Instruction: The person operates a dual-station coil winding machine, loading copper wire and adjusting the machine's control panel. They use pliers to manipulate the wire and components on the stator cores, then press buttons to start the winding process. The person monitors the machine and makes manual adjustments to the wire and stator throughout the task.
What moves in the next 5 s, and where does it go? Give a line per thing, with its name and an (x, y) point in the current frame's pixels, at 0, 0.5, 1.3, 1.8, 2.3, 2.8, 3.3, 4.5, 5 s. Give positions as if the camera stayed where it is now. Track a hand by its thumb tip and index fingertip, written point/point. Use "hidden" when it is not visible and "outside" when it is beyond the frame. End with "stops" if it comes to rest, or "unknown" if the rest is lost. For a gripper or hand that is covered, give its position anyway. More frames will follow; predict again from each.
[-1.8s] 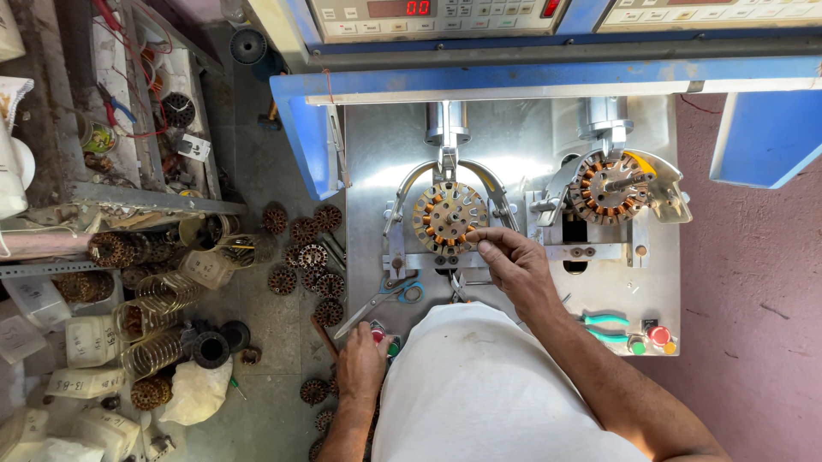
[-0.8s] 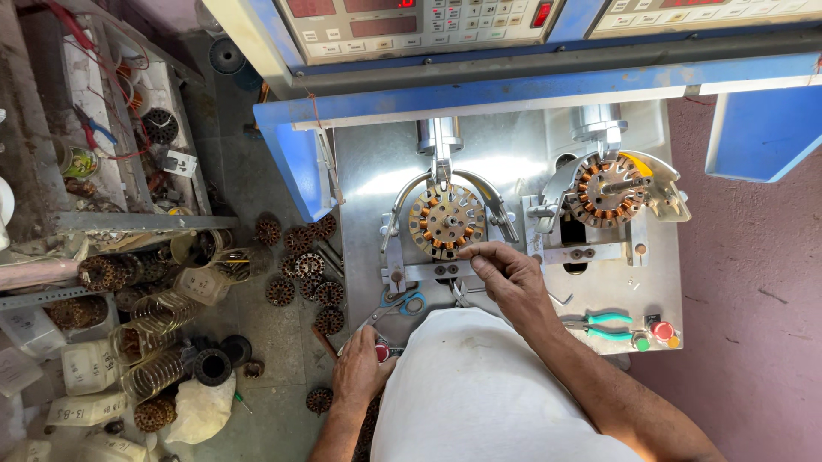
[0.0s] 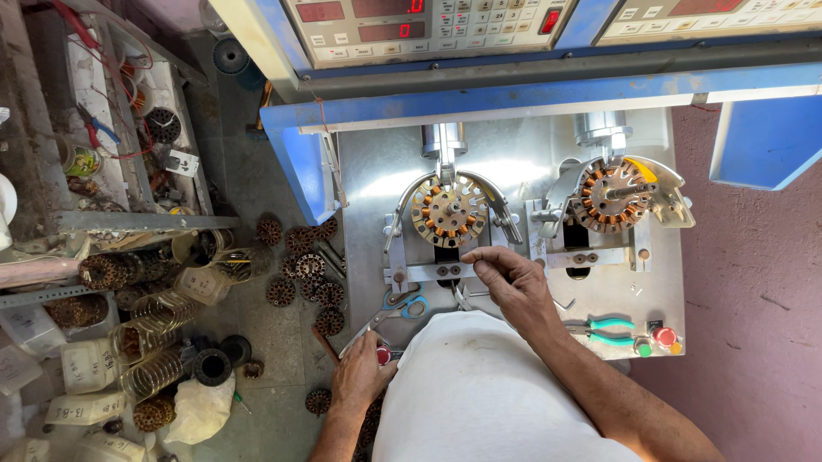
orange-handled cutting pliers: (462, 300) (462, 300) (462, 300) (462, 300) (462, 300) (462, 300) (462, 300) (460, 317) (533, 302)
left hand: (401, 363)/(378, 343) (397, 364)/(379, 345) (410, 332)/(399, 328) (443, 277)/(454, 267) (453, 281)/(460, 275) (472, 305)/(475, 304) (456, 312)/(456, 309) (440, 310)/(439, 306) (442, 310)/(438, 305)
right hand: (478, 267)/(466, 262) (476, 269)/(464, 263) (471, 288)/(458, 279) (471, 300)/(459, 287) (479, 321)/(467, 308) (478, 273)/(464, 262) (575, 315)/(586, 310) (468, 335)/(482, 327) (540, 315)/(517, 306)

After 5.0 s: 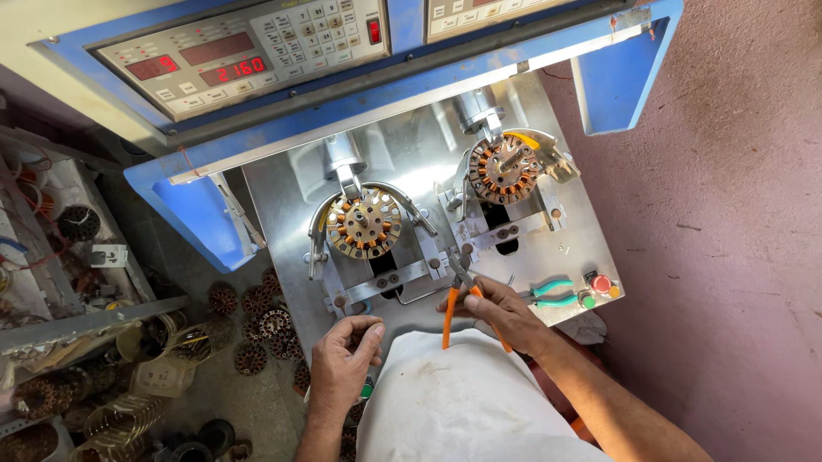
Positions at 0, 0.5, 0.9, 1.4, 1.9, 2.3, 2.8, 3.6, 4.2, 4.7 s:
orange-handled cutting pliers: (462, 290) (431, 287) (397, 282) (395, 271) (434, 296) (446, 311) (452, 309) stops
left hand: (380, 326)/(378, 323) (381, 328)/(382, 327) (375, 335)/(376, 333) (370, 333)/(371, 331) (371, 356)/(369, 353) (349, 383)/(340, 381) (381, 370)/(368, 361) (449, 329)/(438, 325) (450, 335)/(436, 327) (445, 345)/(433, 338)
right hand: (469, 300)/(451, 298) (436, 297)/(422, 302) (388, 290)/(396, 299) (382, 276)/(394, 288) (429, 317)/(435, 301) (459, 323)/(460, 300) (521, 300)/(517, 281) (593, 282)/(594, 277) (605, 291)/(603, 268) (595, 292)/(613, 282)

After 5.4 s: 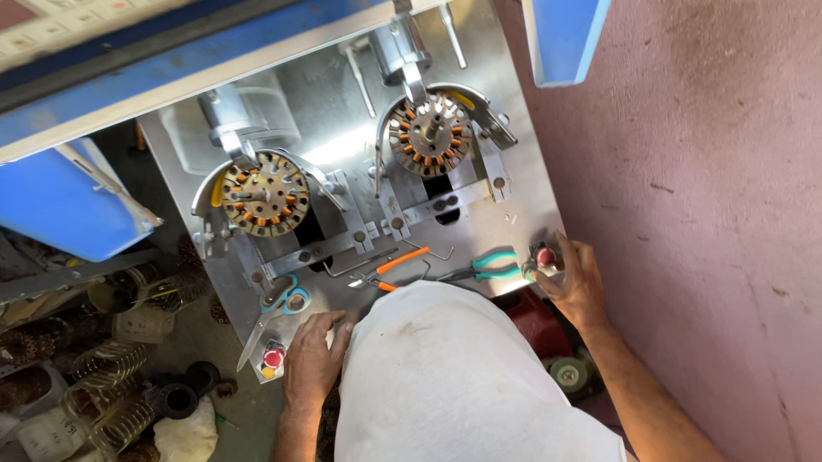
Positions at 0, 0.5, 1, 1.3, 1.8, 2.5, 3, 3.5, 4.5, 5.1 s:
left hand: (349, 326)/(339, 314) (334, 345)/(325, 347) (303, 352)/(295, 354) (272, 362)/(265, 361) (255, 354)/(248, 351) (255, 342)/(249, 338) (254, 337)/(249, 334) stops
right hand: (529, 274)/(560, 233) (524, 259)/(543, 222) (487, 275)/(499, 246) (449, 285)/(455, 259) (413, 288)/(413, 263) (401, 282)/(399, 262) (398, 282)/(394, 262) (398, 284)/(394, 264) (426, 318)/(416, 303) (441, 302)/(433, 293)

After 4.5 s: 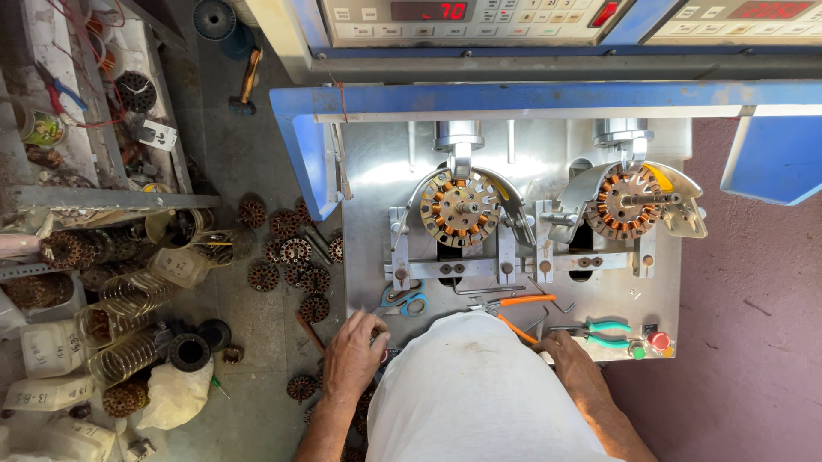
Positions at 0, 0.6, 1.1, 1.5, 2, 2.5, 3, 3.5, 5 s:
right hand: (544, 366)/(535, 349) (551, 353)/(542, 342) (530, 352)/(541, 339) (530, 353)/(539, 343) (530, 350)/(540, 341) (527, 350)/(539, 340) (529, 348)/(540, 339) (528, 349)/(540, 339) (539, 346)/(539, 337)

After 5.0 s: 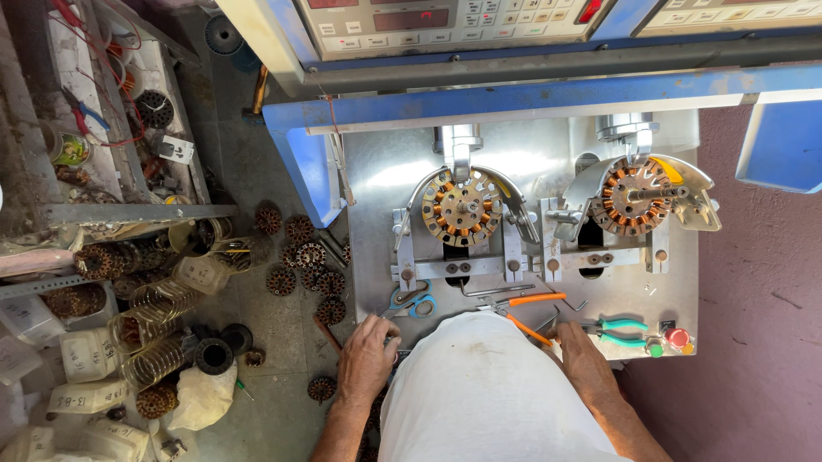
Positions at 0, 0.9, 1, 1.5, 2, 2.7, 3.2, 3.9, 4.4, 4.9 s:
left hand: (399, 340)/(393, 334) (399, 339)/(393, 333) (399, 338)/(392, 333) (405, 351)/(398, 346) (448, 374)/(439, 366) (483, 397)/(477, 381) (504, 353)/(496, 342) (608, 295)/(618, 257) (620, 279)/(629, 249) (557, 304)/(557, 287)
right hand: (554, 347)/(554, 337) (541, 348)/(553, 338) (542, 349)/(553, 336) (548, 358)/(558, 342) (569, 357)/(578, 344) (601, 357)/(597, 348) (637, 333)/(635, 318) (705, 255)/(738, 226) (711, 233)/(735, 206) (659, 273)/(676, 249)

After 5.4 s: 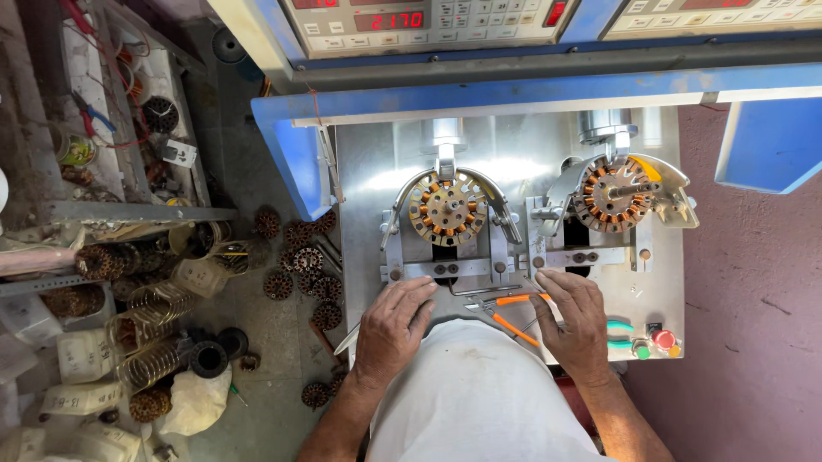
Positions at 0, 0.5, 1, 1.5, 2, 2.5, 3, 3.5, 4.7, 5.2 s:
left hand: (433, 306)/(433, 287) (399, 269)/(398, 247) (393, 253)/(392, 236) (400, 247)/(398, 225) (399, 249)/(398, 225) (405, 249)/(404, 221) (413, 252)/(408, 226) (462, 275)/(458, 250) (662, 229)/(583, 187) (657, 244)/(586, 189)
right hand: (531, 298)/(537, 275) (481, 308)/(486, 280) (477, 298)/(482, 268) (473, 250)/(488, 209) (476, 251)/(493, 211) (483, 263)/(502, 223) (552, 322)/(574, 291) (658, 336)/(662, 345) (625, 125)/(607, 133) (703, 151)/(709, 124)

